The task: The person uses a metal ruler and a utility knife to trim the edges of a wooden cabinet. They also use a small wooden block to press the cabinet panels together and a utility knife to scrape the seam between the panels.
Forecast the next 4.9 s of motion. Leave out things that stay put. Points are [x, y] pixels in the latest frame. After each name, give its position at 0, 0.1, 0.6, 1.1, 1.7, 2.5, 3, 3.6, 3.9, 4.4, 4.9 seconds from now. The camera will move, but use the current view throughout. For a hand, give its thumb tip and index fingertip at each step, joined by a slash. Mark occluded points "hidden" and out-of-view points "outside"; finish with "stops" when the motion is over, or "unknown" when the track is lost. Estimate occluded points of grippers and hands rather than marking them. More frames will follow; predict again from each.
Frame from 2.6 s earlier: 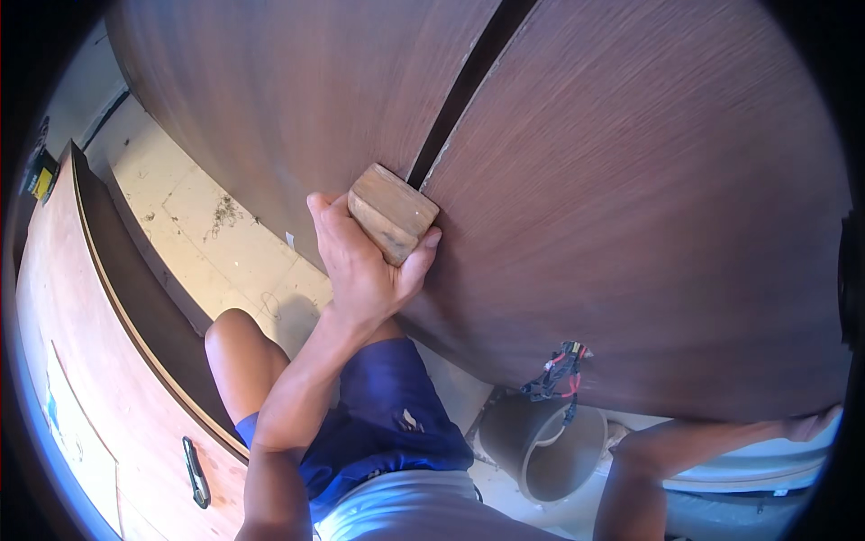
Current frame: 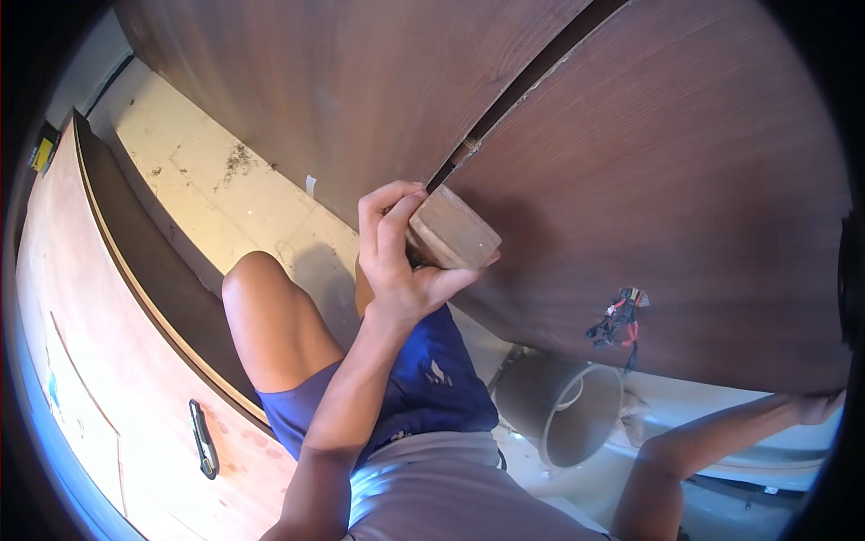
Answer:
small wooden block: [450, 230] [450, 214] [430, 117] [412, 126] [413, 144] [440, 82] outside outside outside outside [422, 327]
left hand: [486, 249]/[413, 192] [489, 235]/[419, 184] [483, 145]/[407, 112] [493, 136]/[421, 94] [505, 150]/[423, 93] [570, 88]/[474, 8] [649, 4]/outside unknown

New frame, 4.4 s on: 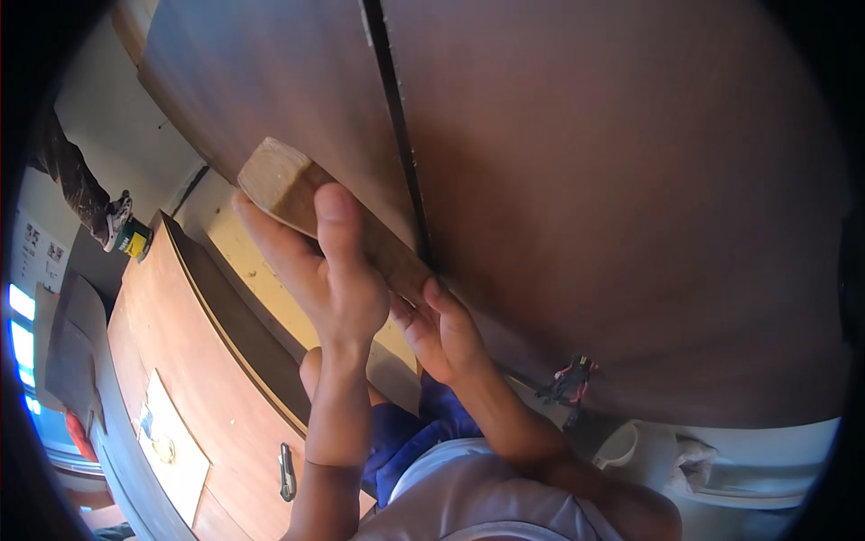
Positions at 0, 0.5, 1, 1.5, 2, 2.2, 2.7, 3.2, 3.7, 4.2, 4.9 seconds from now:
small wooden block: [324, 214] [437, 390] [497, 386] [496, 381] [391, 215] [377, 156] [352, 73] [331, 193] [345, 108] [343, 10] [303, 283]
left hand: [320, 180]/[284, 163] [407, 167]/[380, 146] [401, 168]/[389, 154] [391, 133]/[388, 132] [422, 236]/[312, 150] [418, 158]/[293, 77] [430, 61]/outside [369, 164]/[260, 94] [380, 78]/[297, 10] outside [196, 139]/[193, 89]
right hand: [431, 282]/[400, 260] [469, 349]/[423, 317] [455, 343]/[434, 323] [450, 340]/[426, 327] [457, 291]/[424, 271] [443, 269]/[407, 246] [424, 240]/[384, 209] [417, 286]/[383, 258] [430, 254]/[385, 227] [425, 211]/[373, 175] [407, 327]/[364, 305]

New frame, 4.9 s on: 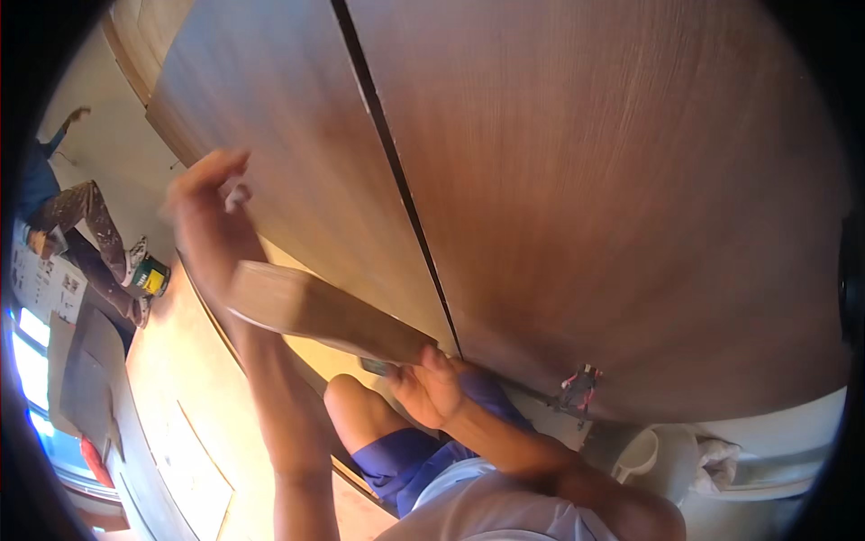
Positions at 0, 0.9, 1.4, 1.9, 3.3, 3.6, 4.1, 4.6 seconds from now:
small wooden block: [324, 314] [414, 271] [382, 169] [339, 64] [263, 463] [243, 466] stops
grey and black utility knife: [291, 477] [291, 477] hidden hidden [313, 489] [307, 476] [357, 389] [412, 310]
left hand: [228, 187]/[220, 142] [349, 309]/[304, 184] [433, 191]/[294, 123] [383, 36]/outside [283, 477]/[256, 458] [260, 455]/[260, 437] [399, 379]/[398, 366] [483, 289]/[499, 263]
right hand: [421, 350]/[381, 332] [486, 330]/[443, 307] [446, 284]/[412, 262] [416, 232]/[372, 208] [317, 509]/[302, 496] [329, 499]/[312, 466] [439, 413]/[416, 368] [514, 365]/[525, 281]

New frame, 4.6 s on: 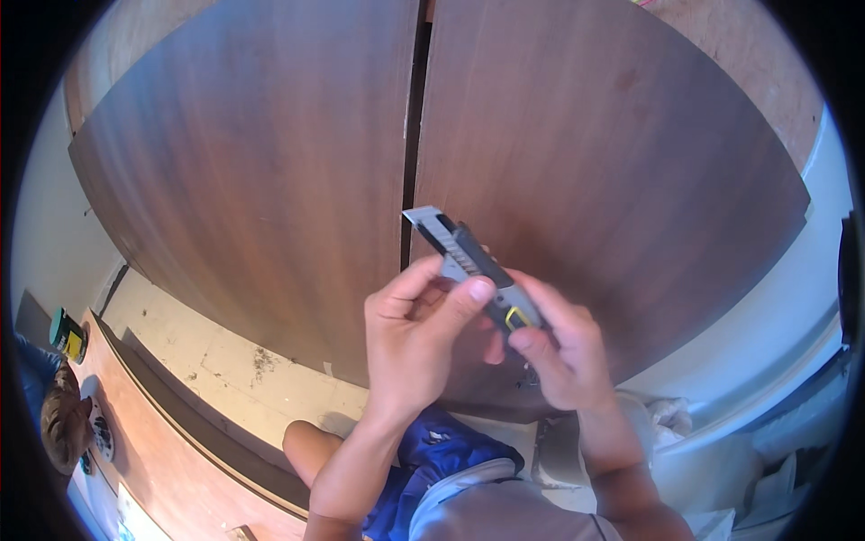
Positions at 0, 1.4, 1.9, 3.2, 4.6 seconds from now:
grey and black utility knife: [481, 275] [482, 125] [489, 133] [546, 153] [539, 160]
left hand: [484, 277]/[485, 260] [406, 98]/[413, 84] [413, 102]/[419, 89] [412, 104]/[428, 91] [416, 107]/[425, 108]
right hand: [512, 334]/[500, 274] [548, 166]/[489, 102] [543, 184]/[489, 113] [584, 204]/[548, 134] [587, 210]/[542, 142]

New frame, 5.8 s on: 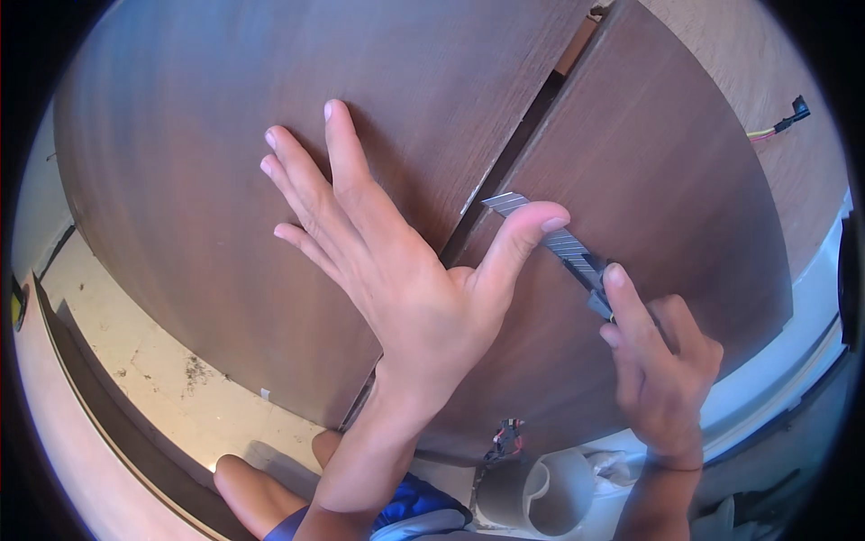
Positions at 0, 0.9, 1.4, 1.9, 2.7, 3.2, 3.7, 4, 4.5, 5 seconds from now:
grey and black utility knife: [596, 277] [596, 276] [604, 280] [597, 283] [593, 285] [589, 291] [584, 321] [597, 293] [592, 297] [582, 316]
right hand: [612, 328]/[606, 272] [606, 325]/[601, 268] [609, 327]/[605, 274] [602, 328]/[597, 275] [602, 331]/[592, 276] [601, 334]/[586, 281] [596, 348]/[579, 303] [602, 337]/[595, 281] [600, 339]/[588, 287] [595, 349]/[571, 305]

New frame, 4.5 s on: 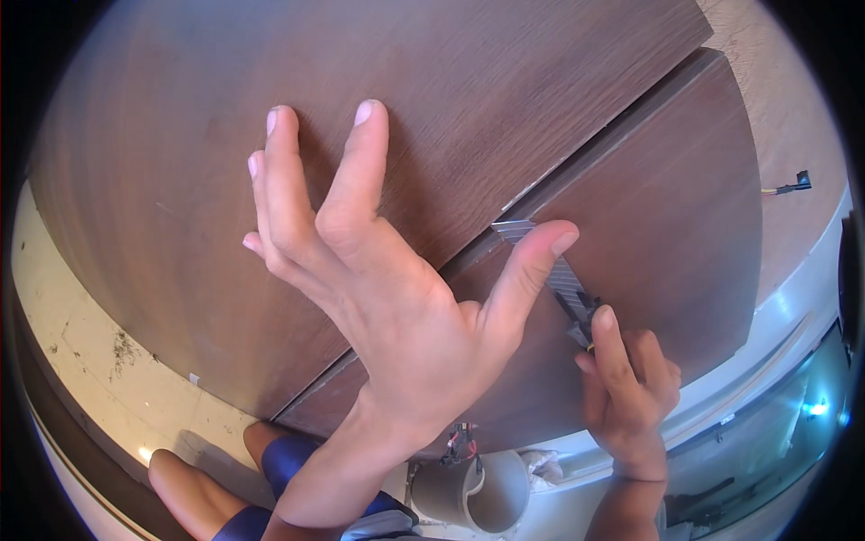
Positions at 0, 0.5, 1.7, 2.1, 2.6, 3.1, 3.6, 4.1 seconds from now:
grey and black utility knife: [582, 312] [569, 329] [548, 311] [545, 326] [552, 329] [559, 327] [555, 326] [546, 337]
left hand: [543, 230]/[354, 108] [518, 255]/[354, 141] [498, 233]/[348, 150] [487, 255]/[358, 172] [503, 263]/[363, 177] [515, 250]/[364, 174] [507, 249]/[365, 175] [495, 261]/[367, 191]
right hand: [579, 352]/[589, 304] [572, 361]/[568, 320] [573, 361]/[566, 317] [571, 359]/[556, 324] [557, 364]/[558, 328] [558, 362]/[567, 323] [556, 362]/[562, 323] [550, 367]/[551, 332]

